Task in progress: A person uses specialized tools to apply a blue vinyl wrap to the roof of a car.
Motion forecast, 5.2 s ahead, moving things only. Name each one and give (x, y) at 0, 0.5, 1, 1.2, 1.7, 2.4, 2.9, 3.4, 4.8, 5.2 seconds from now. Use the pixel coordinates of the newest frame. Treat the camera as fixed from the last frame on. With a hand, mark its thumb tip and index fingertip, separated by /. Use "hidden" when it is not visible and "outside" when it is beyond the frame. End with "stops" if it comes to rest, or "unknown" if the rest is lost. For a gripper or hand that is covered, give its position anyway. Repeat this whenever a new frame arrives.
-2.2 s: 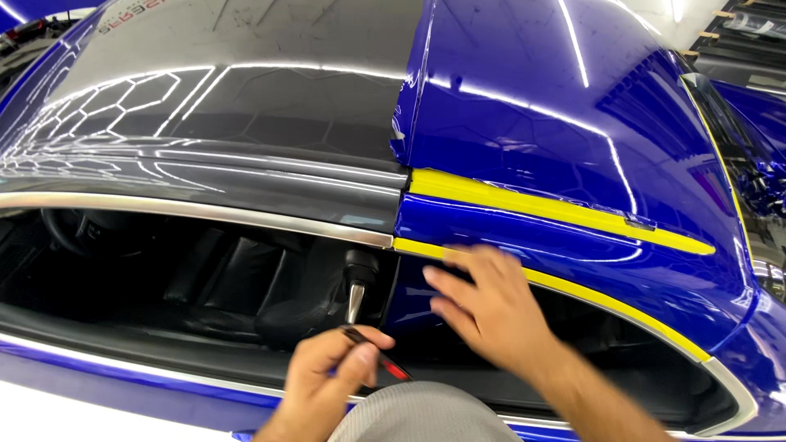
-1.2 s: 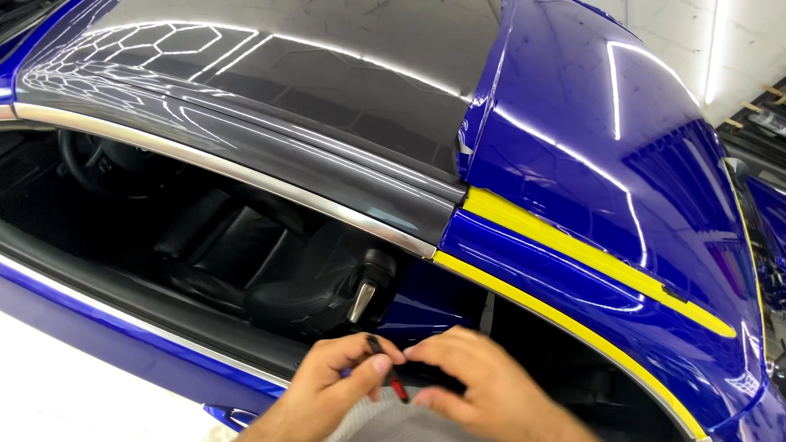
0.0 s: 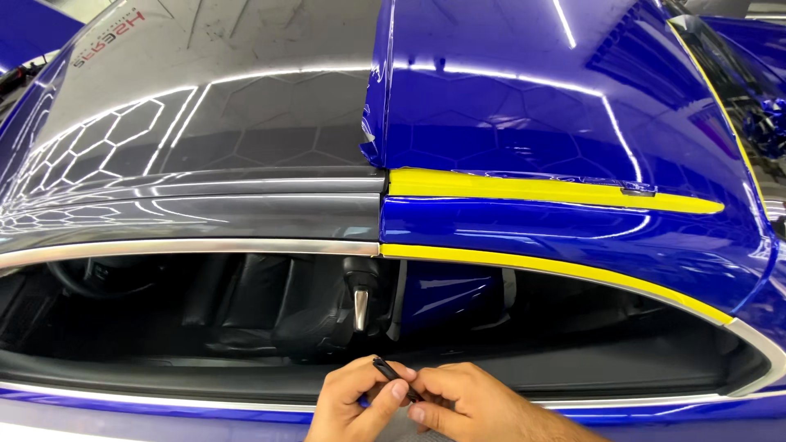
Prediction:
black and red utility knife: (402, 384) (422, 351) (466, 305) (466, 331) (439, 348) (499, 261) (455, 268) (421, 263) (416, 278) (417, 279)
blue plastic tucking tool: (364, 400) (340, 336) (318, 277) (323, 271) (379, 331) (334, 233) (362, 216) (347, 207) (361, 207) (363, 209)
left hand: (405, 384)/(414, 379) (405, 359)/(407, 338) (348, 255)/(347, 250) (357, 272)/(362, 262) (433, 334)/(428, 343) (370, 224)/(372, 214) (389, 211)/(388, 196) (375, 207)/(372, 196) (396, 235)/(383, 199) (401, 238)/(385, 200)
right hand: (408, 411)/(420, 417) (422, 365)/(416, 369) (461, 310)/(447, 312) (460, 336)/(449, 342) (437, 358)/(422, 365) (511, 323)/(489, 266) (442, 267)/(444, 252) (412, 251)/(411, 247) (408, 266)/(409, 257) (410, 268)/(410, 258)

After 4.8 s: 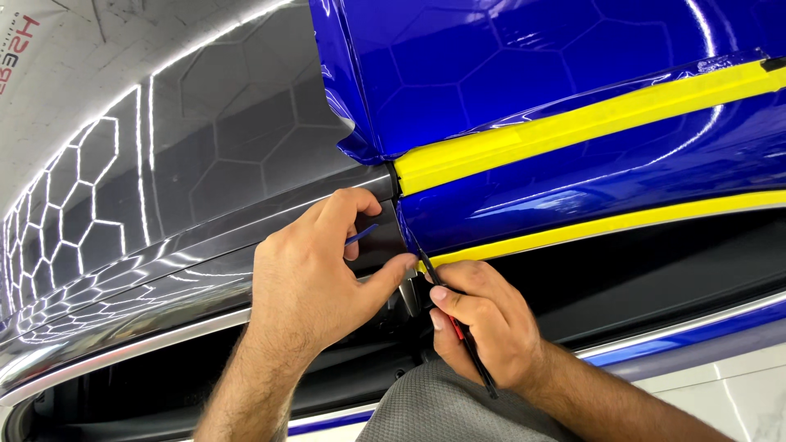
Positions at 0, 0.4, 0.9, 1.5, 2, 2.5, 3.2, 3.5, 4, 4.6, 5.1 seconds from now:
black and red utility knife: (457, 327) (458, 324) (458, 325) (460, 324) (456, 326) (453, 329) (454, 336) (456, 339) (458, 352) (493, 371) (567, 220)
left hand: (409, 260)/(374, 219) (416, 260)/(377, 219) (417, 260)/(377, 220) (418, 261)/(378, 221) (419, 266)/(377, 216) (422, 272)/(378, 215) (425, 277)/(377, 215) (426, 276)/(376, 214) (426, 279)/(375, 214) (421, 279)/(377, 216) (409, 258)/(379, 216)
right hand: (440, 309)/(437, 298) (443, 309)/(439, 296) (443, 310)/(440, 299) (444, 310)/(442, 298) (442, 309)/(441, 302) (440, 316)/(440, 305) (440, 326)/(441, 316) (442, 331)/(443, 318) (445, 341)/(444, 331) (469, 353)/(468, 335) (505, 220)/(486, 216)

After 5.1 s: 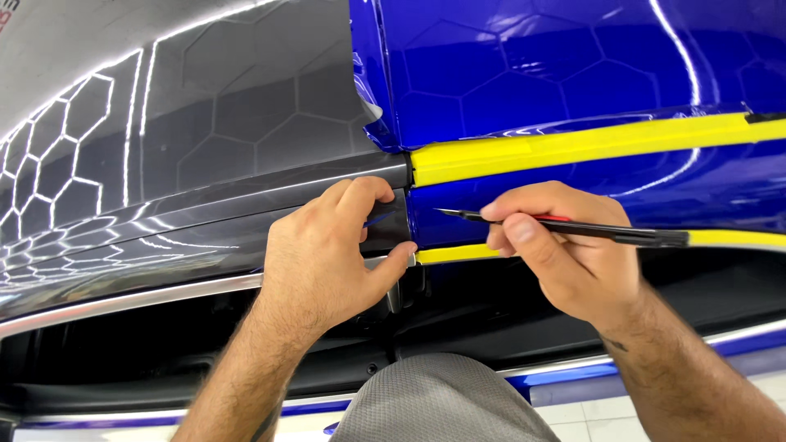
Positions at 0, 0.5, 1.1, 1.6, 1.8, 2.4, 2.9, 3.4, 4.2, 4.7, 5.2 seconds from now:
black and red utility knife: (565, 226) (488, 126) (485, 128) (484, 128) (472, 122) (428, 101) (430, 90) (458, 90) (489, 136) (490, 137) (502, 152)
left hand: (409, 247)/(386, 203) (412, 239)/(386, 201) (411, 237)/(389, 201) (411, 239)/(387, 200) (410, 240)/(386, 201) (410, 240)/(387, 201) (409, 238)/(388, 202) (409, 241)/(387, 203) (405, 241)/(386, 205) (413, 227)/(384, 203) (410, 215)/(382, 204)
right hand: (509, 219)/(490, 214) (439, 154)/(446, 167) (435, 157)/(444, 166) (434, 158)/(443, 168) (424, 154)/(435, 164) (391, 132)/(409, 143) (393, 120)/(410, 131) (412, 123)/(427, 132) (446, 157)/(441, 165) (449, 163)/(447, 171) (457, 182)/(453, 185)

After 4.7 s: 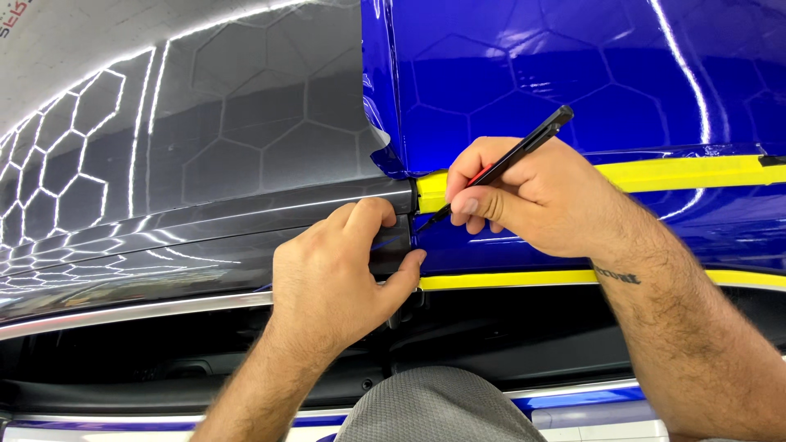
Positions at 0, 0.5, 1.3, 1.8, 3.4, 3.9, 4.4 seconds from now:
black and red utility knife: (496, 169) (507, 185) (567, 348) outside outside outside hidden
blue plastic tucking tool: (368, 245) (369, 242) (369, 392) outside hidden hidden hidden
thin blue vinyl offcut: (414, 239) (416, 233) (451, 359) outside outside hidden hidden
left hand: (414, 253)/(386, 227) (411, 241)/(384, 228) (438, 364)/(437, 349) outside unknown
right hand: (453, 193)/(451, 200) (461, 214)/(456, 214) (520, 382)/(505, 363) outside outside outside unknown

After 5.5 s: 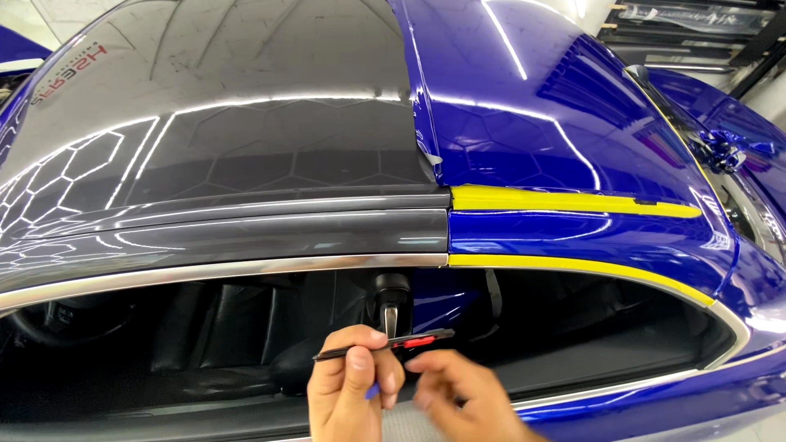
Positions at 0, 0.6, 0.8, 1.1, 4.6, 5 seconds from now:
black and red utility knife: (386, 345) (359, 386) (366, 387) hidden hidden (291, 394)
blue plastic tucking tool: (372, 392) (561, 364) (544, 307) (488, 289) (469, 282) (468, 292)
left hand: (361, 354)/(384, 347) (367, 383)/(377, 372) (375, 389)/(394, 390) unknown
right hand: (424, 389)/(419, 377) (523, 352)/(502, 366) (511, 300)/(508, 290) (466, 280)/(460, 267) (449, 266)/(448, 264) (452, 274)/(454, 275)

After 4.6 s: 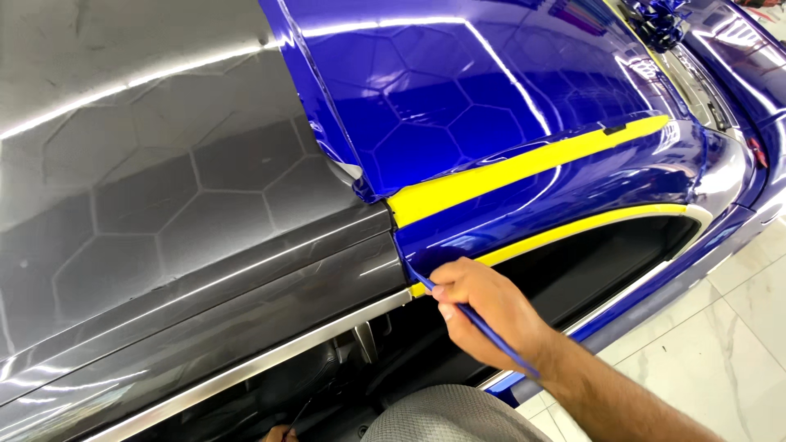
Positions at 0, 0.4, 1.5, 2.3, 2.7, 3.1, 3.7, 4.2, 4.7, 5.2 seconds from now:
black and red utility knife: hidden (288, 439) (287, 431) outside (293, 428) (295, 427) (293, 430) (306, 440) outside outside
blue plastic tucking tool: (475, 319) (476, 327) (472, 319) (469, 310) (475, 302) (477, 304) (474, 303) (548, 244) (551, 210) (496, 262)
right hand: (442, 303)/(441, 303) (449, 309)/(450, 310) (444, 304)/(445, 302) (438, 298)/(438, 298) (435, 291)/(437, 296) (436, 287)/(438, 292) (429, 295)/(428, 295) (508, 253)/(488, 233) (503, 229)/(524, 221) (462, 270)/(444, 268)

